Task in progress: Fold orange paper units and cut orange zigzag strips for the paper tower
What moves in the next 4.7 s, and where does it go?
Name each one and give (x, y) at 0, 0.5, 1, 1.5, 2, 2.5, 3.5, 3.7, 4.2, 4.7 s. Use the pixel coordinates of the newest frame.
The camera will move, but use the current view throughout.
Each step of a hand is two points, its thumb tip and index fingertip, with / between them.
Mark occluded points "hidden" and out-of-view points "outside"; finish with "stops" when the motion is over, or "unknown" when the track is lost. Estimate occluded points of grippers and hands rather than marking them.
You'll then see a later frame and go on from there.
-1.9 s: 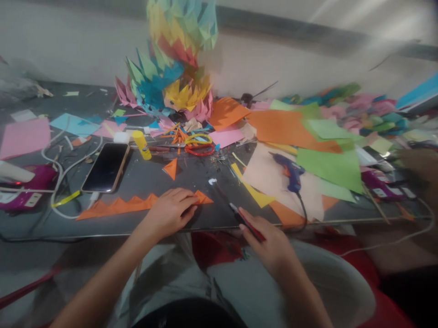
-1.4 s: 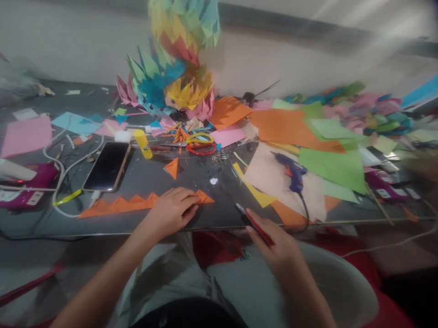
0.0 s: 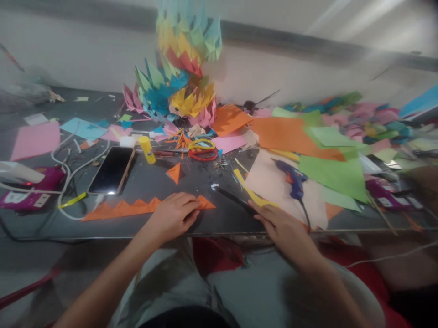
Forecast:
red-handled utility knife: (250, 210) (256, 211) (249, 229) (245, 230) (254, 224) (242, 228) (247, 231) (251, 231) (249, 231) (245, 241)
right hand: (259, 215)/(246, 201) (265, 218)/(254, 205) (268, 241)/(249, 230) (272, 245)/(246, 231) (274, 243)/(252, 226) (262, 243)/(244, 228) (272, 248)/(250, 232) (275, 250)/(252, 231) (260, 242)/(248, 222) (253, 250)/(239, 234)

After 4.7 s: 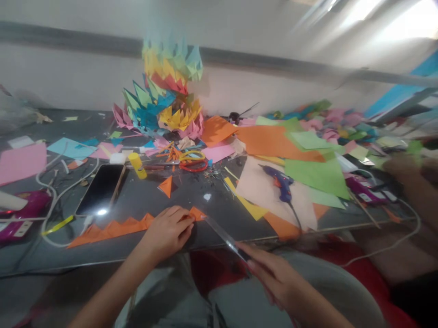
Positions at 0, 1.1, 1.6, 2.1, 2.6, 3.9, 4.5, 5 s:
red-handled utility knife: (240, 251) (243, 255) (242, 257) (239, 257) (238, 258) (240, 262) (241, 261) (235, 263)
right hand: (247, 260)/(233, 244) (250, 266)/(235, 247) (251, 265)/(236, 247) (247, 266)/(232, 248) (246, 265)/(231, 248) (246, 271)/(232, 254) (244, 265)/(231, 248) (239, 269)/(228, 251)

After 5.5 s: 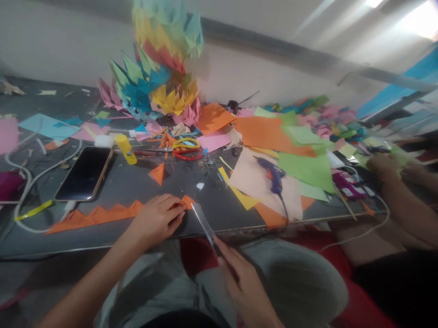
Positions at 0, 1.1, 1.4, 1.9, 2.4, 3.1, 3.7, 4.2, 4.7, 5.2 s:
red-handled utility knife: (216, 247) (222, 247) (215, 248) (226, 246) (217, 249) (222, 247) (234, 244) (235, 235) (231, 234) (230, 239)
right hand: (220, 258)/(211, 238) (230, 263)/(222, 240) (220, 260)/(212, 237) (228, 259)/(220, 236) (225, 259)/(216, 238) (227, 254)/(218, 234) (240, 253)/(232, 235) (240, 243)/(231, 228) (233, 240)/(225, 224) (233, 250)/(225, 230)

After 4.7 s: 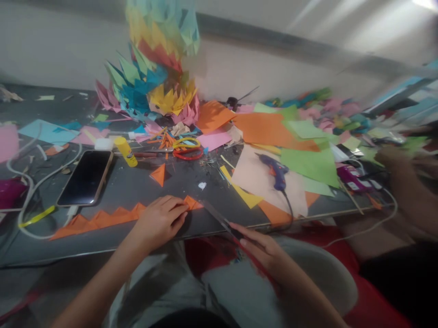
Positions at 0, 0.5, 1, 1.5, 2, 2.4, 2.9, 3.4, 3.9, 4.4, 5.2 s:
red-handled utility knife: (235, 233) (234, 239) (239, 243) (235, 223) (241, 208) (237, 216) (236, 224) (240, 225) (237, 227) (247, 223) (229, 187)
left hand: (185, 213)/(188, 208) (184, 212)/(188, 208) (184, 212)/(189, 209) (184, 213)/(187, 210) (184, 212)/(188, 210) (183, 211)/(187, 210) (184, 212)/(187, 210) (183, 212)/(186, 210) (183, 211)/(187, 210) (183, 211)/(187, 209) (164, 181)/(164, 182)
right hand: (238, 240)/(229, 224) (238, 250)/(229, 230) (240, 253)/(231, 232) (246, 224)/(228, 218) (251, 210)/(236, 212) (256, 227)/(235, 214) (254, 233)/(231, 224) (267, 240)/(237, 224) (262, 245)/(234, 227) (264, 240)/(245, 221) (234, 195)/(230, 185)

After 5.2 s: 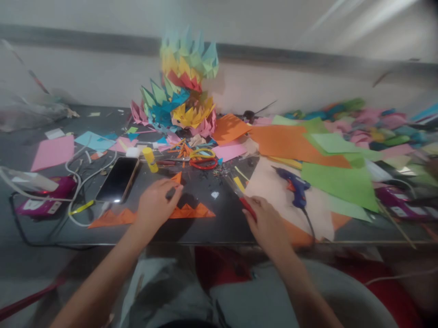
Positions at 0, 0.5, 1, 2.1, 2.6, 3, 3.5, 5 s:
red-handled utility knife: (242, 200) (243, 200) (243, 198) (259, 226) (251, 221) (241, 217) (246, 217) (249, 203)
left hand: (180, 188)/(180, 189) (204, 208)/(203, 203) (204, 212)/(201, 205) (195, 222)/(201, 220) (193, 220)/(194, 222) (193, 222)/(194, 224) (197, 215)/(199, 214) (199, 217)/(199, 219)
right hand: (247, 208)/(243, 198) (249, 209)/(244, 197) (248, 207)/(244, 196) (281, 240)/(257, 227) (272, 235)/(249, 223) (263, 229)/(239, 218) (268, 231)/(244, 220) (272, 213)/(249, 204)

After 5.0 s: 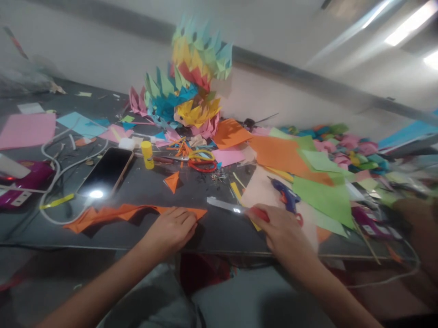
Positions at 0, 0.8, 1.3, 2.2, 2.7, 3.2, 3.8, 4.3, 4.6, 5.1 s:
red-handled utility knife: (247, 211) (247, 221) (243, 220) (245, 219) (246, 223) (250, 222) (246, 229) (245, 229) (242, 229) (243, 226)
right hand: (269, 224)/(246, 213) (263, 233)/(244, 223) (263, 234)/(241, 222) (270, 236)/(244, 220) (271, 240)/(245, 225) (272, 240)/(248, 225) (267, 246)/(244, 230) (266, 247)/(243, 230) (261, 244)/(240, 230) (264, 242)/(242, 228)

